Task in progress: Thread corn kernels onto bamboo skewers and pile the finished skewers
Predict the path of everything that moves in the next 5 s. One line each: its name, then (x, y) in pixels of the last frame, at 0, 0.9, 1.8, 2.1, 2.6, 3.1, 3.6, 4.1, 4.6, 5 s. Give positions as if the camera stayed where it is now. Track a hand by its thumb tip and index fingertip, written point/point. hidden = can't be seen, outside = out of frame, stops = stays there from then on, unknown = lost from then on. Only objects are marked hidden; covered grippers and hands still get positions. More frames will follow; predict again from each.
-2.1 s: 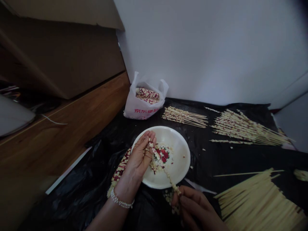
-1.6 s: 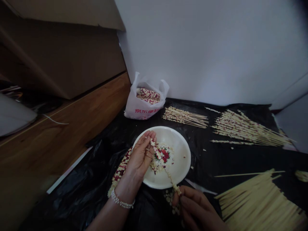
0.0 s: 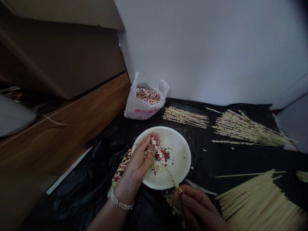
bamboo skewer full of corn kernels: (174, 180) (173, 182) (201, 171) (201, 110) (188, 115) hidden hidden hidden hidden hidden
thin bamboo skewer: (250, 174) (250, 174) (250, 174) (250, 174) (250, 174) (250, 174) (256, 176) (225, 177) (176, 182) (188, 179)
handful of corn kernels: (149, 153) (149, 153) (153, 154) (154, 154) (153, 154) (154, 153) (153, 153) (153, 153) (160, 153) (160, 152)
left hand: (151, 138)/(152, 134) (153, 140)/(152, 133) (158, 148)/(160, 137) (158, 147)/(160, 138) (157, 147)/(159, 139) (157, 147)/(159, 138) (157, 149)/(159, 139) (153, 141)/(159, 139) (155, 140)/(166, 140) (161, 148)/(164, 140)
right hand: (181, 193)/(173, 204) (178, 193)/(170, 201) (205, 183)/(192, 177) (207, 122)/(206, 120) (192, 120)/(192, 115) (212, 129)/(210, 125) (241, 176)/(234, 179) (219, 178)/(200, 169) (178, 186)/(169, 182) (178, 168)/(174, 170)

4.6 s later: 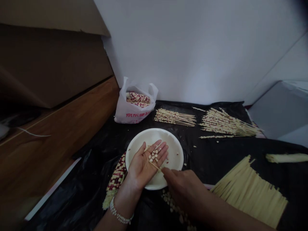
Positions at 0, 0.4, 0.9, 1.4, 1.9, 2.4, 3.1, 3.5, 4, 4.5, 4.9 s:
thin bamboo skewer: (171, 178) (180, 173) (180, 170) (187, 164) (177, 171) (177, 172) (178, 173) (177, 173) (176, 173) (173, 174) (173, 174)
handful of corn kernels: (154, 155) (154, 154) (151, 152) (152, 152) (151, 154) (150, 153) (148, 152) (148, 152) (152, 152) (153, 155) (152, 156)
left hand: (149, 143)/(160, 141) (155, 150)/(158, 141) (157, 149)/(156, 140) (158, 149)/(156, 140) (155, 146)/(155, 141) (158, 148)/(156, 140) (158, 148)/(154, 138) (159, 147)/(156, 141) (163, 150)/(160, 141) (155, 145)/(157, 142) (157, 146)/(157, 144)
right hand: (174, 184)/(165, 182) (173, 166)/(169, 169) (176, 168)/(169, 163) (181, 161)/(176, 164) (174, 174)/(169, 179) (173, 171)/(168, 175) (173, 172)/(168, 177) (172, 172)/(168, 177) (172, 172)/(168, 175) (169, 174)/(165, 179) (169, 175)/(165, 181)

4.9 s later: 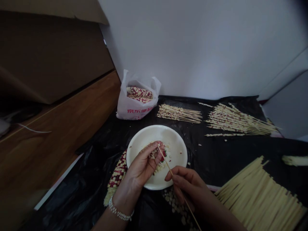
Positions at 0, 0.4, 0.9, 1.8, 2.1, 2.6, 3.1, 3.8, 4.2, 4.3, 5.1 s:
handful of corn kernels: (154, 155) (155, 156) (148, 152) (152, 154) (150, 153) (148, 152) (143, 151) stops
left hand: (158, 144)/(158, 142) (159, 145)/(161, 140) (155, 143)/(152, 141) (164, 148)/(162, 147) (159, 144)/(157, 143) (159, 145)/(156, 142) (146, 140)/(144, 135) stops
right hand: (171, 176)/(167, 181) (172, 172)/(168, 177) (170, 177)/(165, 184) (172, 171)/(167, 177) (170, 173)/(166, 180) (168, 180)/(164, 187) (170, 176)/(167, 188) (170, 173)/(166, 185) stops

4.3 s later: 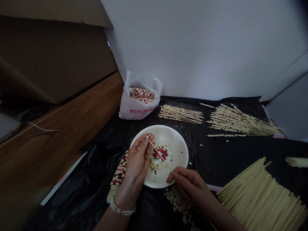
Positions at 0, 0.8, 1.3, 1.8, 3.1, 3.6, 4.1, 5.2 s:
thin bamboo skewer: (175, 175) (174, 175) (175, 175) (179, 179) (173, 166) (171, 175) (169, 182) (169, 181)
handful of corn kernels: (144, 151) (145, 151) (150, 149) (157, 155) (150, 149) (145, 149) stops
left hand: (148, 139)/(147, 135) (149, 139)/(149, 134) (147, 137)/(149, 134) (158, 143)/(160, 141) (156, 144)/(155, 134) (148, 141)/(149, 133) (148, 140)/(147, 134) (144, 138)/(144, 133)
right hand: (172, 172)/(168, 183) (172, 173)/(168, 183) (173, 172)/(168, 184) (174, 172)/(169, 182) (175, 176)/(169, 180) (173, 183)/(167, 191) (168, 191)/(165, 199) (169, 189)/(166, 198)

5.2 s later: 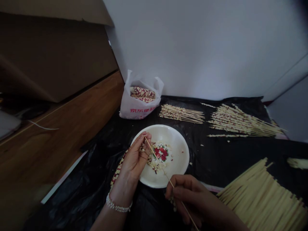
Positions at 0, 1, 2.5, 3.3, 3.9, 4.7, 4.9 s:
thin bamboo skewer: (170, 181) (170, 180) (177, 168) (176, 172) (175, 173) stops
handful of corn kernels: (143, 150) (144, 148) (158, 160) (150, 152) (147, 147) stops
left hand: (144, 138)/(144, 133) (143, 136)/(145, 133) (175, 156)/(180, 157) (152, 142)/(154, 136) (147, 142)/(151, 133) (152, 142)/(152, 133) (146, 139)/(152, 134)
right hand: (170, 189)/(166, 198) (169, 185)/(166, 196) (176, 171)/(170, 176) (174, 176)/(170, 182) (173, 175)/(169, 184) stops

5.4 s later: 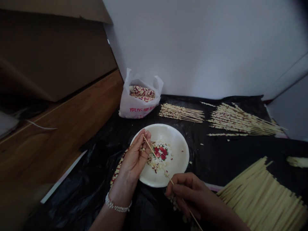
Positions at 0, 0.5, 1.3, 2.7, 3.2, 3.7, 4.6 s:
thin bamboo skewer: (170, 180) (170, 180) (171, 180) (175, 169) (177, 168) (178, 168) (170, 180)
handful of corn kernels: (144, 148) (143, 148) (143, 149) (159, 158) (159, 160) (155, 151) (145, 150)
left hand: (144, 137)/(143, 130) (143, 137)/(142, 129) (144, 137)/(144, 132) (166, 145)/(171, 146) (174, 156)/(179, 158) (159, 144)/(161, 136) (146, 138)/(146, 131)
right hand: (170, 184)/(167, 196) (169, 184)/(167, 197) (170, 184)/(167, 197) (174, 173)/(168, 178) (176, 173)/(169, 179) (177, 172)/(169, 176) (169, 186)/(165, 199)

